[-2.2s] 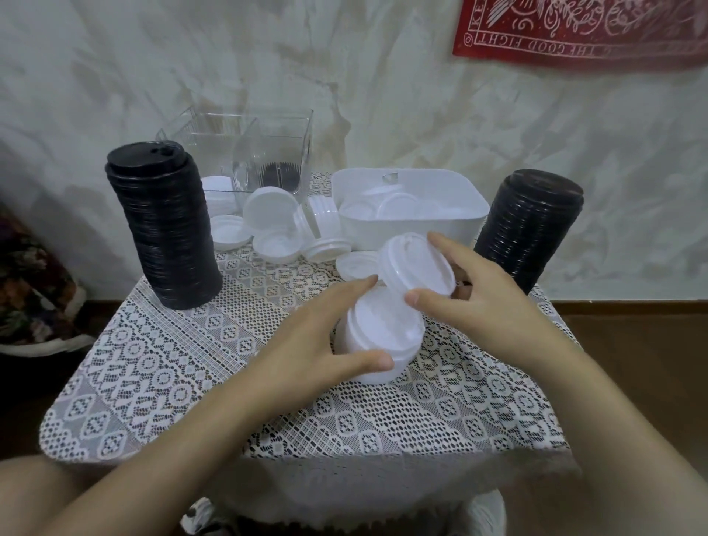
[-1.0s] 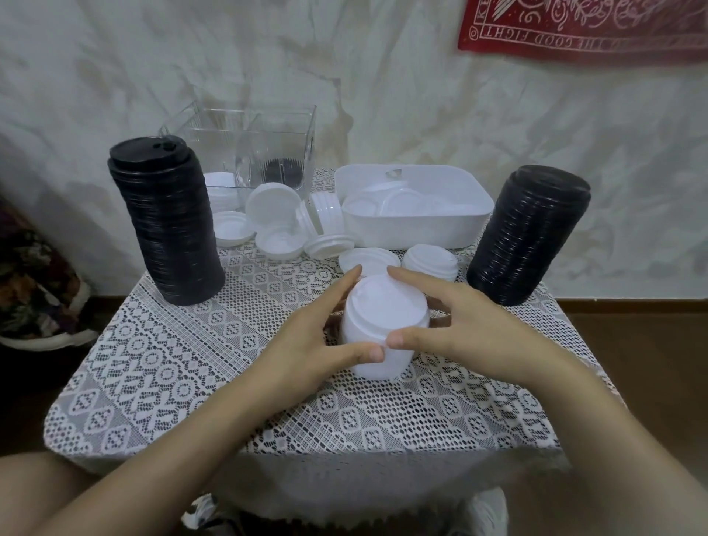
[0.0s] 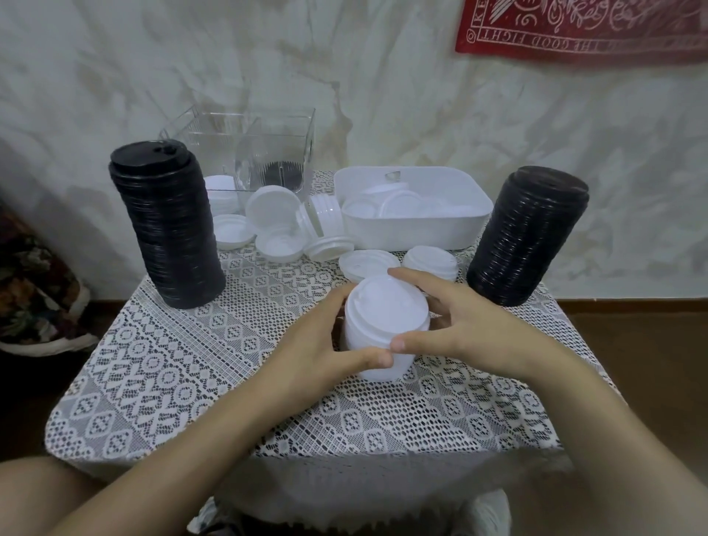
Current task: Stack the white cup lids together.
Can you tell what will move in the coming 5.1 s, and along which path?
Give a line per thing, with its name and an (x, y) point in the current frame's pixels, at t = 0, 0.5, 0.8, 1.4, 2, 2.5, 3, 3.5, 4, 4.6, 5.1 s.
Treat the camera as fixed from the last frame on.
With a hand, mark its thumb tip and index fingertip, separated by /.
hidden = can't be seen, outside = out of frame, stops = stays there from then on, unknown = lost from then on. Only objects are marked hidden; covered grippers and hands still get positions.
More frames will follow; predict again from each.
stack of white cup lids: (383, 344) (383, 337) (379, 335) (381, 334) (380, 331) (350, 313) (354, 314) (362, 319) stops
white cup lid: (387, 307) (385, 308) (382, 308) (381, 310) (382, 307) (352, 290) (355, 290) (364, 294) stops
white cup lid: hidden hidden hidden hidden hidden hidden hidden hidden (394, 200) (367, 175) (373, 217)
left hand: (399, 362)/(377, 285) (384, 346)/(375, 281) (384, 349)/(372, 280) (387, 348)/(379, 281) (373, 384)/(374, 277) (341, 361)/(341, 267) (359, 321)/(343, 247) (367, 324)/(356, 261) (369, 322)/(357, 257) (365, 323)/(356, 257) (325, 253)/(328, 238)
right hand: (391, 349)/(387, 270) (404, 326)/(392, 269) (402, 332)/(390, 276) (393, 334)/(390, 280) (404, 368)/(388, 287) (369, 346)/(358, 272) (405, 281)/(383, 256) (400, 195)/(378, 173) (383, 193)/(382, 182) (373, 151)/(374, 147) (384, 189)/(371, 194)

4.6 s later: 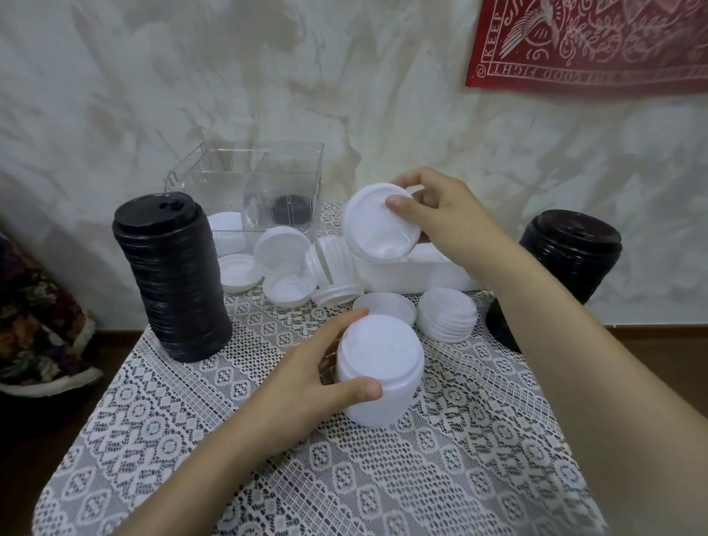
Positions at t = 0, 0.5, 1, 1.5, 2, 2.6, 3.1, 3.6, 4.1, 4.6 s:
white cup lid: (382, 222) (390, 273) (434, 284) (429, 303) (432, 309) (413, 324) (386, 331) (382, 342) stops
white cup lid: hidden (347, 283) (344, 287) (370, 324) (379, 337) (377, 351) hidden hidden hidden hidden
left hand: (384, 392)/(371, 311) (338, 308)/(342, 293) (325, 303)/(324, 262) (345, 319)/(351, 285) (370, 344)/(364, 293) (407, 397)/(383, 310) (399, 402)/(381, 313) (402, 405)/(368, 298) (388, 387)/(366, 299) (391, 386)/(372, 301)
right hand: (388, 199)/(389, 194) (402, 243)/(388, 246) (447, 262)/(424, 269) (440, 275)/(418, 280) (443, 279)/(423, 286) (427, 293)/(418, 306) (397, 302)/(394, 315) (393, 310)/(387, 314) (394, 327)/(381, 319) (399, 233)/(390, 227)

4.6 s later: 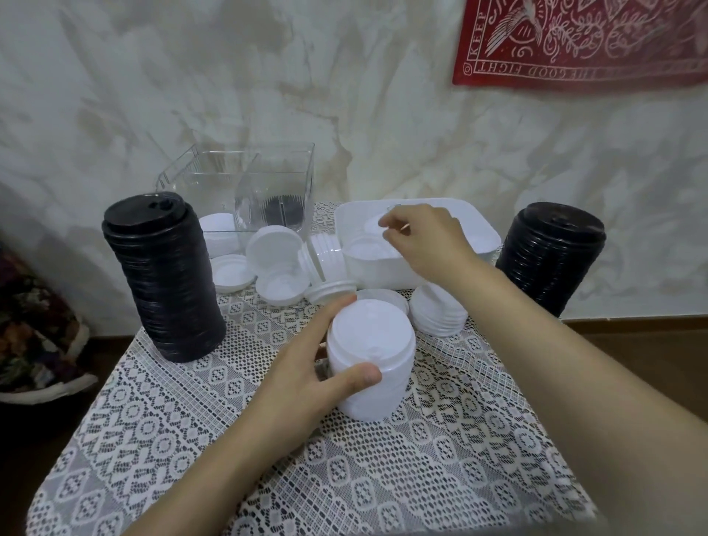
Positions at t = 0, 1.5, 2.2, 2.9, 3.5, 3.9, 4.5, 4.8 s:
white cup lid: hidden (388, 265) (369, 322) (374, 327) (375, 326) (375, 326) hidden hidden
white cup lid: hidden (416, 316) hidden hidden hidden (411, 299) (374, 306) (374, 319)
left hand: (381, 377)/(362, 296) (381, 375)/(365, 298) (380, 374)/(359, 301) (385, 394)/(366, 303) (378, 366)/(363, 296) stops
right hand: (389, 230)/(380, 224) (412, 261)/(409, 272) (395, 336)/(376, 317) (378, 373)/(371, 287) (396, 302)/(392, 282) (404, 328)/(400, 297) (387, 335)/(377, 283) (378, 368)/(367, 297)

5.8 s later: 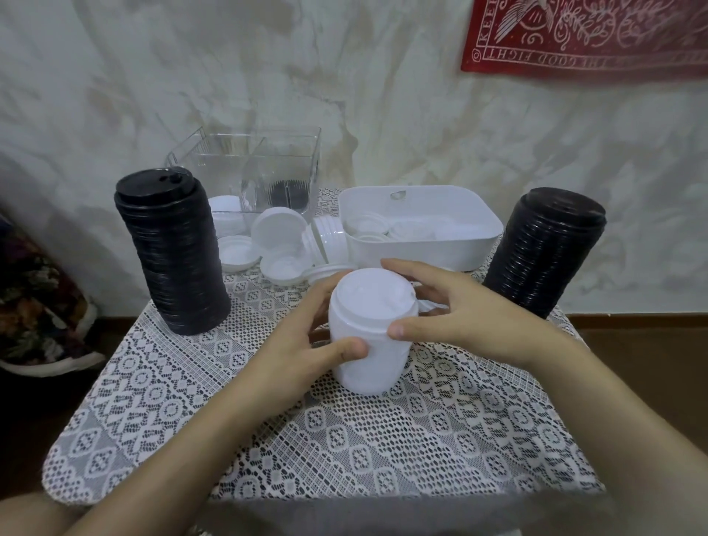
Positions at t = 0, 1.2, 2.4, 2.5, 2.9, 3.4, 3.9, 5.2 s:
white cup lid: (334, 239) (334, 239) (332, 229) (340, 213) (406, 249) (385, 279) (378, 285) (377, 289)
white cup lid: hidden (320, 241) (316, 229) (299, 212) (256, 280) stops
left hand: (368, 349)/(361, 281) (373, 336)/(360, 260) (366, 333)/(357, 268) (366, 333)/(357, 268) (365, 332)/(356, 266) (371, 332)/(351, 257) (373, 330)/(360, 264) (376, 331)/(365, 272)
right hand: (385, 339)/(375, 265) (384, 339)/(373, 273) (320, 249)/(327, 204) (324, 224)/(338, 189) (384, 243)/(387, 211) (362, 318)/(361, 239) (382, 337)/(369, 252) (386, 331)/(368, 273)

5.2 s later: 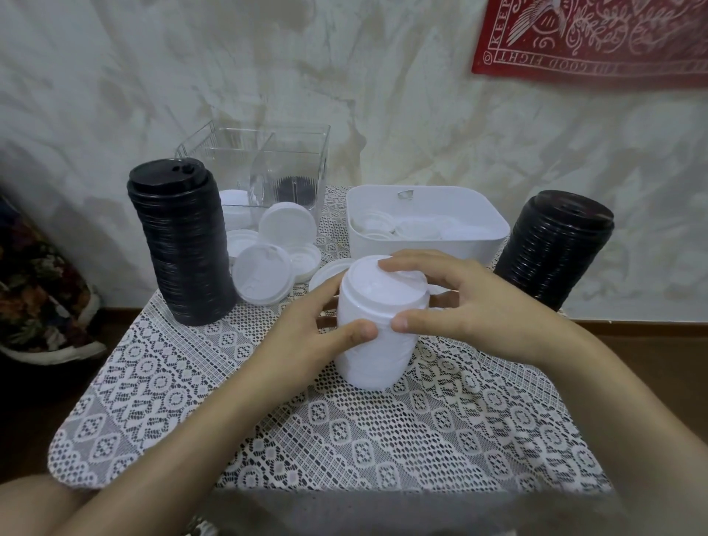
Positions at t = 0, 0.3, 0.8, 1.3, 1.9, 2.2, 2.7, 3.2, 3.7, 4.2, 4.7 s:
white cup lid: (263, 273) (263, 273) (263, 273) (263, 273) (265, 269) (277, 271) (342, 249) (376, 277) (378, 276) (382, 276) (376, 270)
left hand: (384, 326)/(373, 268) (379, 329)/(374, 272) (370, 331)/(371, 267) (366, 329)/(360, 268) (296, 290)/(271, 236) (297, 287)/(272, 239) (346, 256)/(345, 219) (393, 314)/(375, 243) (381, 306)/(359, 247) (380, 310)/(361, 247) (340, 278)/(355, 250)
right hand: (393, 326)/(376, 269) (390, 332)/(377, 271) (391, 323)/(388, 246) (384, 326)/(381, 257) (385, 327)/(387, 253) (383, 326)/(385, 251) (378, 327)/(385, 252) (378, 333)/(388, 261) (382, 332)/(390, 262) (386, 333)/(393, 258) (386, 332)/(402, 262)

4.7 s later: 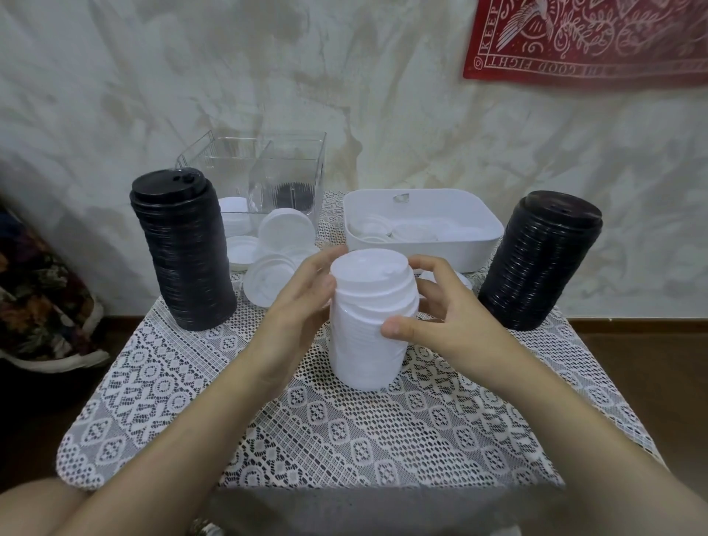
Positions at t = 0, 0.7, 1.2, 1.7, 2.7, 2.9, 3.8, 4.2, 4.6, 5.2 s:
white cup lid: hidden hidden hidden hidden hidden hidden hidden (402, 230) (401, 230) (391, 206)
left hand: (337, 281)/(351, 253) (357, 292)/(359, 254) (378, 317)/(358, 248) (384, 338)/(356, 248) (369, 316)/(361, 261) (367, 318)/(361, 261) (365, 315)/(357, 261) (366, 313)/(360, 259) (368, 313)/(360, 260) (371, 313)/(363, 257)
right hand: (382, 332)/(397, 264) (379, 334)/(392, 251) (385, 319)/(390, 257) (382, 320)/(400, 266) (356, 205)/(347, 207) (386, 206)/(375, 204) (437, 215)/(414, 208) (412, 207)/(385, 197) (388, 229)/(390, 219) (413, 170)/(395, 162)

